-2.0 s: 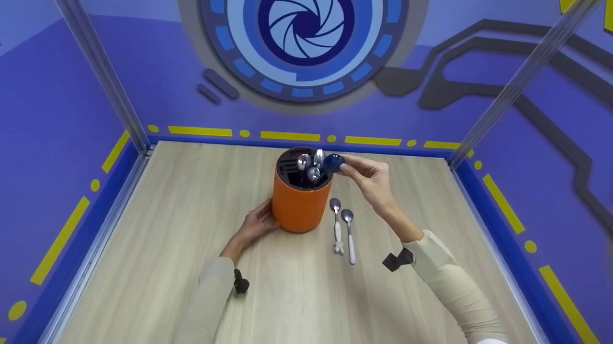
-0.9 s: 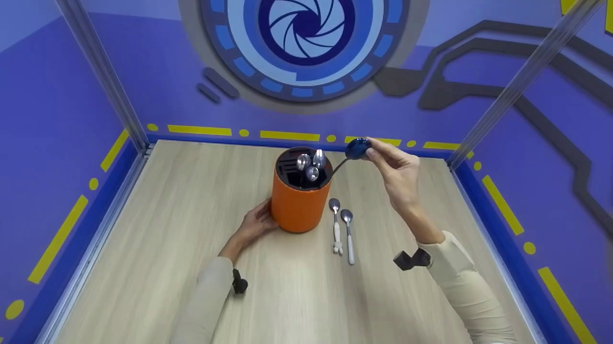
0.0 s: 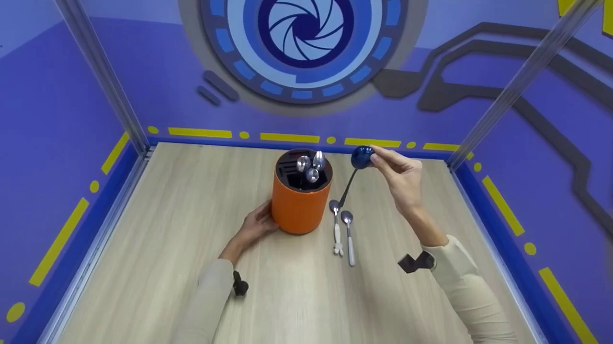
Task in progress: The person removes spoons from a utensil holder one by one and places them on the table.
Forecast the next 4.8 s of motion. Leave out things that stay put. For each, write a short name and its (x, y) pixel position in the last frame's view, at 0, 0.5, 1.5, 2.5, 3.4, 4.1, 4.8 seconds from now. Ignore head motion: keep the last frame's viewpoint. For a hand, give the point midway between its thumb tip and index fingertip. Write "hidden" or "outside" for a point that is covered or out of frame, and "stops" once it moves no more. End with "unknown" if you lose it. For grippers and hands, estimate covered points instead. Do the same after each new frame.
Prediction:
long blue metal spoon: (352, 176) (363, 179) (367, 197) (368, 218) (364, 222) (362, 225) (361, 228)
right hand: (375, 156) (379, 159) (379, 173) (379, 191) (372, 197) (370, 200) (369, 203)

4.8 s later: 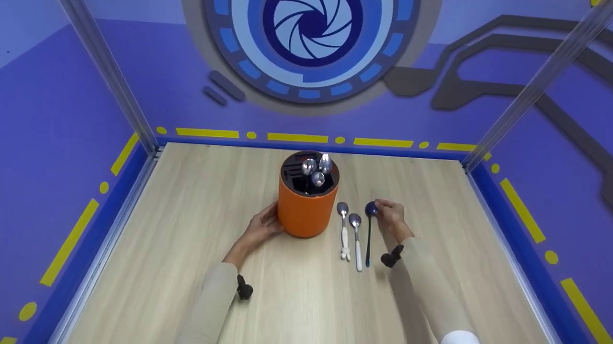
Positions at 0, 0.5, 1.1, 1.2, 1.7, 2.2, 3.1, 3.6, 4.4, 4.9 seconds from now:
right hand: (379, 206) (376, 208) (375, 209) (377, 208) (380, 203) (381, 197) (368, 183) (353, 180) (328, 182) (320, 184)

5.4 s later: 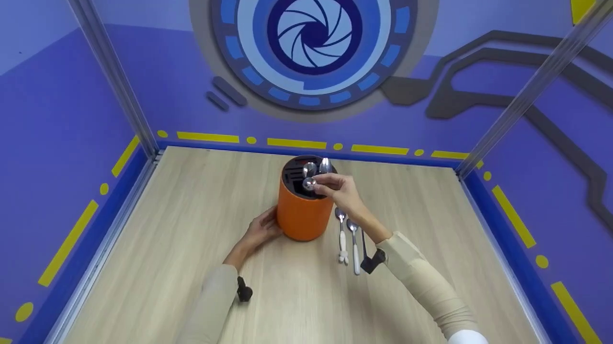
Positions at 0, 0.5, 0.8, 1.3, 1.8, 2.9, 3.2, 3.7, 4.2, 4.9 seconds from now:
spoon with flat white handle: (308, 186) (308, 188) (310, 184) (317, 182) (321, 179) (342, 176) (351, 179) (357, 184) (364, 190) (372, 204)
right hand: (318, 188) (317, 187) (320, 182) (327, 176) (334, 169) (360, 156) (368, 159) (373, 165) (378, 172) (383, 184)

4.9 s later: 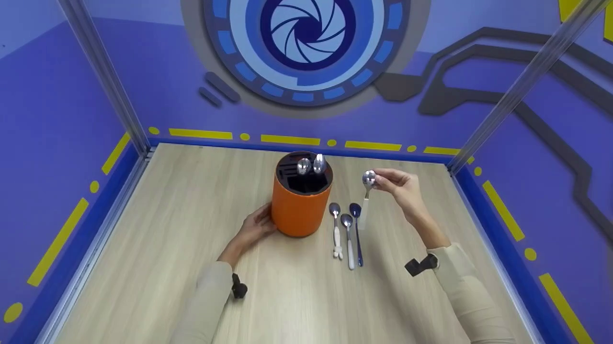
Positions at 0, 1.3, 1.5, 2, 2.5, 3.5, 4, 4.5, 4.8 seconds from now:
spoon with flat white handle: (366, 200) (373, 231) (372, 233) (372, 238) (370, 241) (365, 242) (365, 241) (367, 242) (368, 246)
right hand: (377, 179) (377, 206) (377, 209) (376, 213) (373, 217) (372, 221) (373, 221) (374, 221) (377, 219)

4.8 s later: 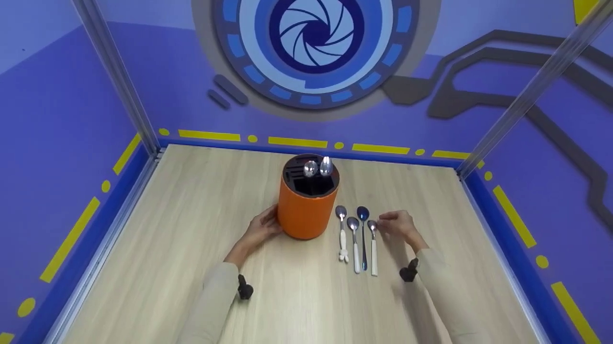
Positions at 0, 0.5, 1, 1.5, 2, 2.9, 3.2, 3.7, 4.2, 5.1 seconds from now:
right hand: (384, 223) (384, 216) (376, 200) (361, 178) (345, 173) (335, 167) (333, 169) (331, 174) stops

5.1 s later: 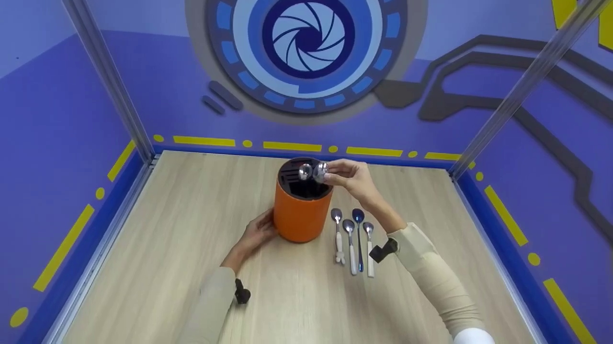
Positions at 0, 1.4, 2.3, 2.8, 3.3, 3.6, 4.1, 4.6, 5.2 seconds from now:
silver spoon with ornate handle: (319, 176) (327, 172) (342, 175) (349, 179) (361, 187) (367, 192) (375, 202) (375, 212) (380, 225)
right hand: (327, 177) (339, 163) (355, 168) (362, 170) (373, 175) (378, 178) (381, 186) (380, 197) (384, 207)

